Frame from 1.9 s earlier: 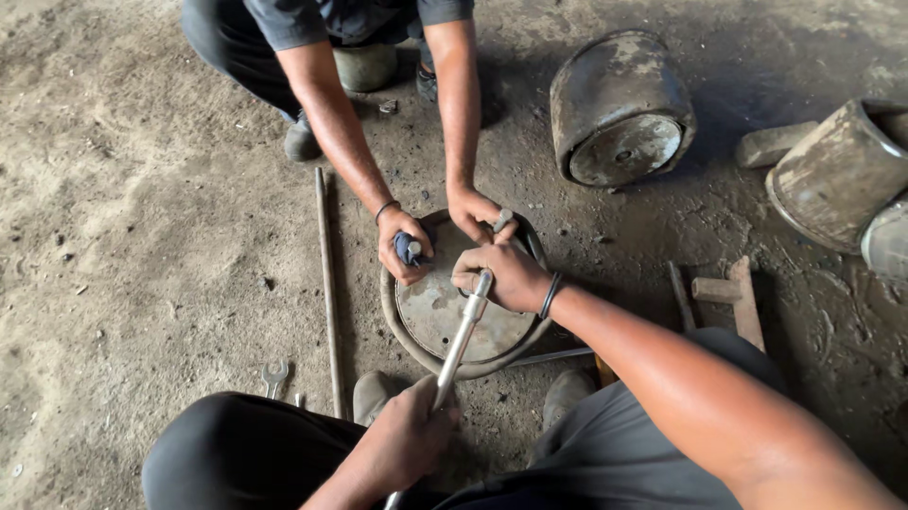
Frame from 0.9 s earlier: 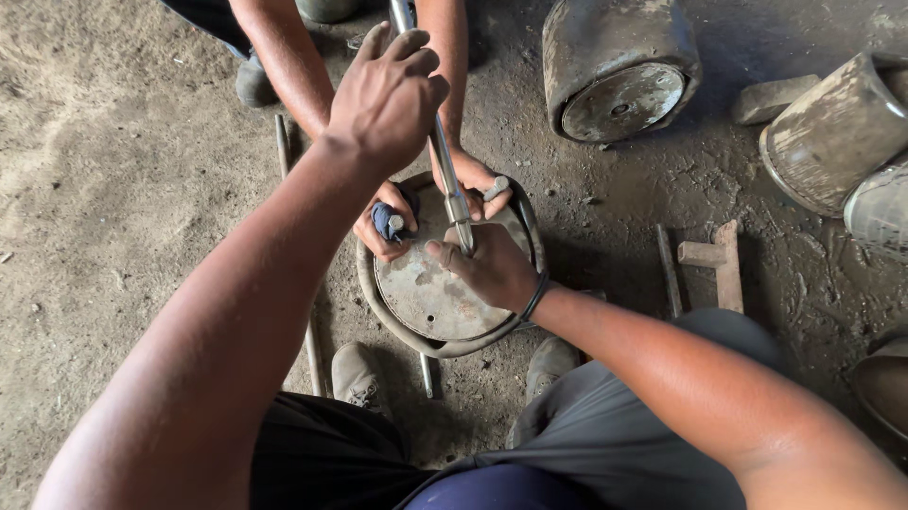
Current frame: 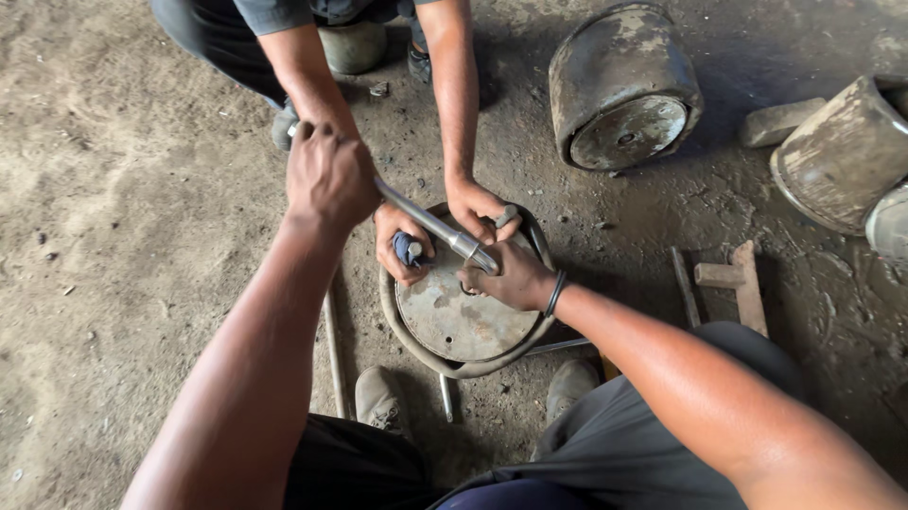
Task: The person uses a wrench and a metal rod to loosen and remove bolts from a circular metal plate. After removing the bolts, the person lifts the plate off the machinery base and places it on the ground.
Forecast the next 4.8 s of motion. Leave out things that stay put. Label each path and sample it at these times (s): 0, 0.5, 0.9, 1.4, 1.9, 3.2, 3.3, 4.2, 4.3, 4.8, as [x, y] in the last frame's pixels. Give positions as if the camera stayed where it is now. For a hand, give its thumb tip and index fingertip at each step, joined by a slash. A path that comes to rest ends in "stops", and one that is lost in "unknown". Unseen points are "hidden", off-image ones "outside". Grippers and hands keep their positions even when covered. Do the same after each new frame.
long silver socket rod: [380, 187] [456, 430] [399, 392] [365, 152] [375, 163] [431, 394] [397, 381] [442, 141] [420, 143] [349, 202]
L-shaped hex wrench: [487, 265] [491, 278] [490, 262] [490, 243] [481, 260] [485, 284] [486, 276] [475, 254] [476, 257] [484, 261]
left hand: [371, 178]/[356, 183] [450, 487]/[418, 453] [395, 426]/[386, 419] [354, 138]/[364, 141] [371, 161]/[360, 167] [424, 441]/[412, 432] [387, 410]/[386, 393] [433, 124]/[426, 118] [407, 139]/[402, 126] [361, 195]/[331, 203]
right hand: [460, 277]/[474, 284] [468, 281]/[460, 285] [458, 266]/[463, 271] [459, 244]/[463, 260] [445, 264]/[458, 275] [456, 288]/[455, 292] [461, 272]/[453, 280] [440, 257]/[449, 272] [442, 262]/[450, 275] [456, 269]/[469, 275]

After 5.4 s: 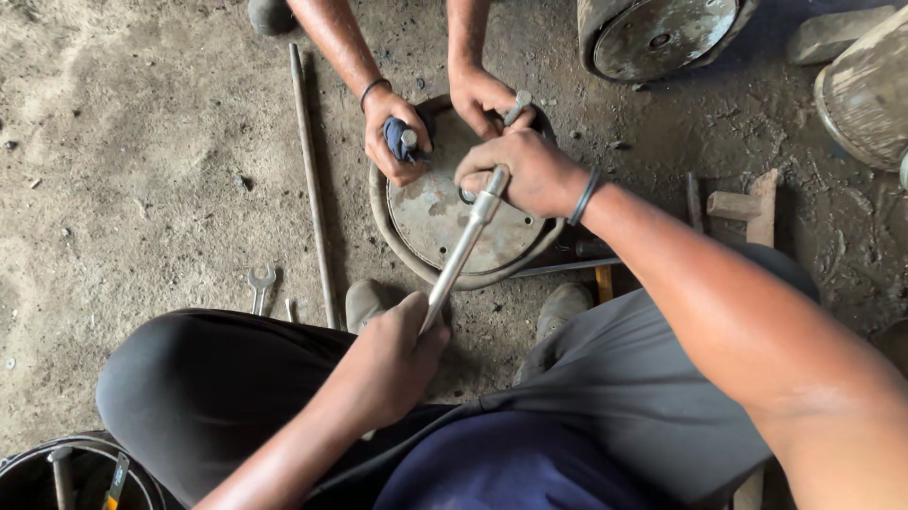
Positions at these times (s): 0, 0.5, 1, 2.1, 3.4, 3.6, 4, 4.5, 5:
long silver socket rod: [433, 309] [343, 65] [442, 21] [417, 296] [438, 65] [440, 36] [334, 147] [444, 309] [342, 177]
L-shaped hex wrench: [497, 177] [506, 144] [505, 151] [492, 165] [507, 146] [503, 146] [495, 170] [494, 172] [510, 142]
left hand: [445, 328]/[429, 323] [337, 71]/[339, 80] [427, 23]/[409, 8] [426, 321]/[411, 314] unknown
right hand: [466, 181]/[465, 178] [472, 142]/[470, 154] [466, 146]/[464, 158] [454, 164]/[454, 168] [474, 134]/[470, 154] [468, 133]/[465, 156] [471, 169]/[473, 166] [458, 172]/[459, 166] [477, 150]/[464, 145]

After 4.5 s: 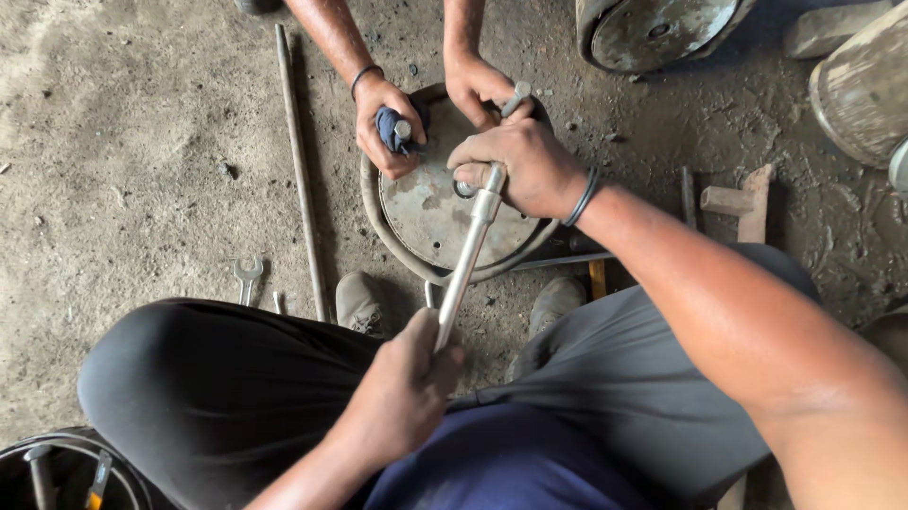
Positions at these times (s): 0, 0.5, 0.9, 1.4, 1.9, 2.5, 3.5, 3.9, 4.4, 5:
long silver socket rod: [447, 315] [339, 180] [439, 26] [393, 61] [453, 316] [350, 234] [443, 309] [437, 318] [330, 80] [383, 48]
L-shaped hex wrench: [495, 173] [512, 142] [511, 146] [493, 168] [499, 177] [507, 148] [486, 180] [491, 178] [500, 144] [488, 152]
left hand: [458, 353]/[453, 351] [337, 184]/[313, 199] [402, 20]/[401, 19] [391, 35]/[379, 54] [475, 358]/[434, 316] [365, 237]/[355, 235] [457, 326]/[439, 307] [455, 339]/[448, 338] [337, 75]/[340, 91] [383, 46]/[367, 58]
right hand: [458, 173]/[459, 167] [478, 150]/[464, 146] [479, 138]/[472, 154] [456, 165]/[458, 178] [468, 162]/[466, 161] [468, 157]/[465, 160] [455, 174]/[448, 176] [450, 178]/[450, 180] [460, 143]/[457, 157] [455, 147]/[456, 165]

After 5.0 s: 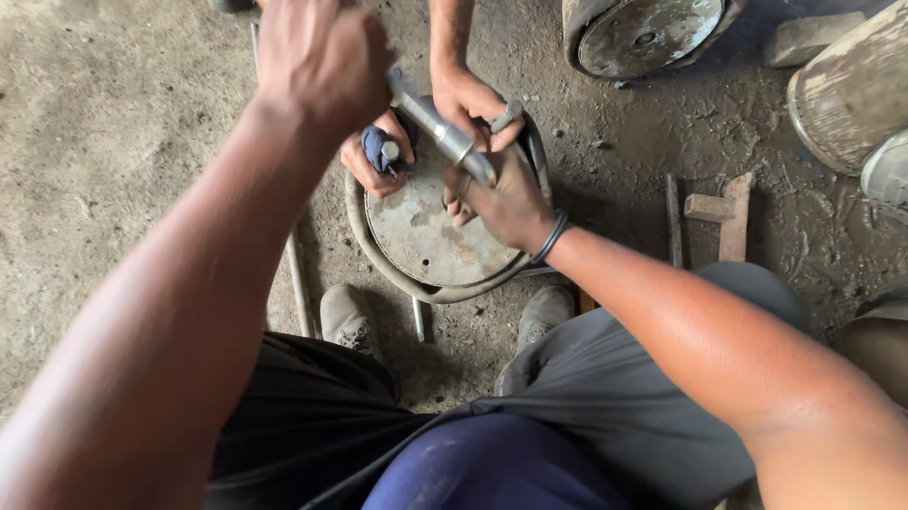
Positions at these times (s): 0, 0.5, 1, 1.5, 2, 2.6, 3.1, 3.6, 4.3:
long silver socket rod: [372, 64] [443, 351] [430, 355] [432, 346] [428, 351] [410, 416] [63, 221] hidden hidden
L-shaped hex wrench: [482, 174] [484, 204] [475, 221] [484, 207] [481, 211] [487, 200] [494, 200] [491, 194] [513, 205]
left hand: [372, 61]/[354, 74] [472, 354]/[460, 360] [454, 349]/[439, 354] [446, 353]/[435, 354] [441, 356]/[428, 355] [419, 411]/[414, 414] [103, 230]/[114, 240] [249, 262]/[240, 268] [550, 209]/[551, 177]
right hand: [448, 169]/[449, 186] [444, 202]/[448, 198] [437, 215]/[431, 209] [440, 213]/[432, 207] [439, 214]/[431, 212] [445, 203]/[435, 209] [457, 197]/[479, 188] [509, 188]/[474, 184] [475, 239]/[480, 230]

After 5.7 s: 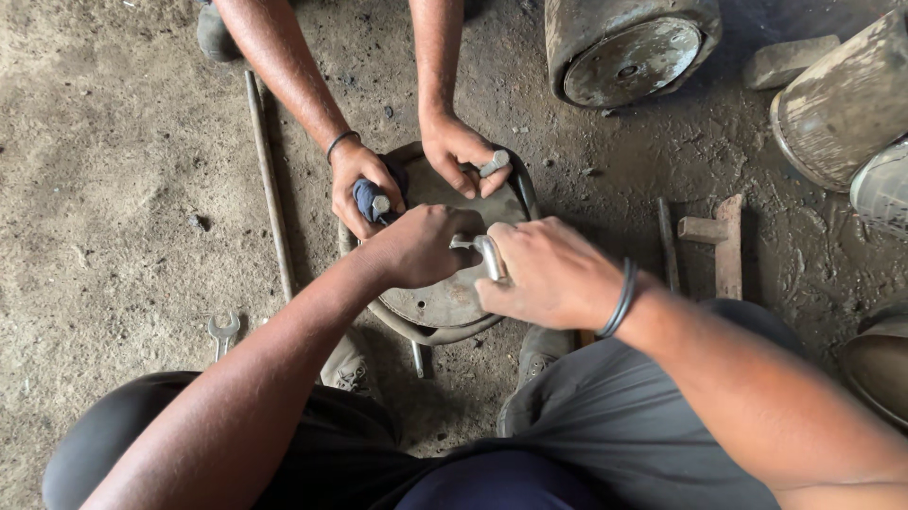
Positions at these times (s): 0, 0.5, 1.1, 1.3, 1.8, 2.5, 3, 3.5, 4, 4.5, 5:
L-shaped hex wrench: [482, 248] [479, 236] [474, 230] [471, 225] [479, 223] [495, 196] [454, 209] [446, 240] [481, 253] [483, 229] [470, 224]
left hand: [470, 261]/[475, 234] [460, 251]/[468, 217] [468, 251]/[460, 227] [476, 244]/[463, 225] [466, 251]/[459, 236] [474, 246]/[467, 235] [462, 241]/[459, 235] [456, 251]/[448, 247] [474, 248]/[477, 210] [472, 247]/[471, 221] [471, 244]/[450, 233]
right hand: [482, 282]/[512, 266] [471, 242]/[489, 228] [489, 227]/[482, 222] [487, 216]/[476, 216] [478, 165]/[483, 209] [458, 191]/[474, 197] [432, 225]/[461, 222] [414, 267]/[463, 237] [462, 263]/[446, 234] [494, 259]/[513, 238] [487, 199]/[470, 211]

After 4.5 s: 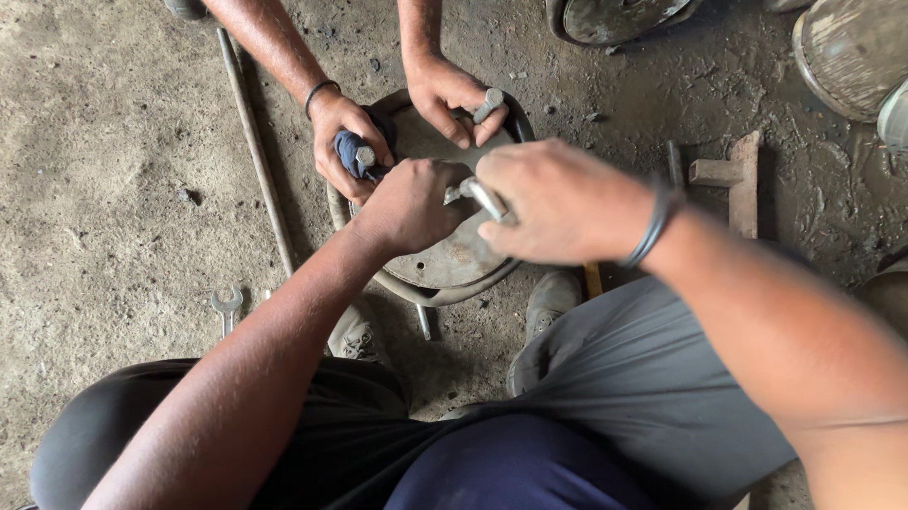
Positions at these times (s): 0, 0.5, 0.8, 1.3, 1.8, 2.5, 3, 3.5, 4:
L-shaped hex wrench: [475, 191] [461, 187] [477, 171] [497, 165] [454, 187] [471, 208] [483, 224] [483, 198] [486, 181]
left hand: [466, 211]/[464, 184] [465, 209]/[443, 198] [465, 205]/[441, 203] [443, 214]/[438, 208] [448, 213]/[446, 201] [459, 219]/[457, 213] [465, 222]/[455, 195] [474, 216]/[475, 193] [475, 214]/[442, 213]
right hand: [487, 223]/[507, 198] [472, 155]/[457, 172] [476, 114]/[460, 175] [457, 159]/[474, 163] [474, 195]/[460, 180] [400, 222]/[451, 209] [461, 247]/[430, 178] [499, 212]/[505, 194] [469, 117]/[472, 147]

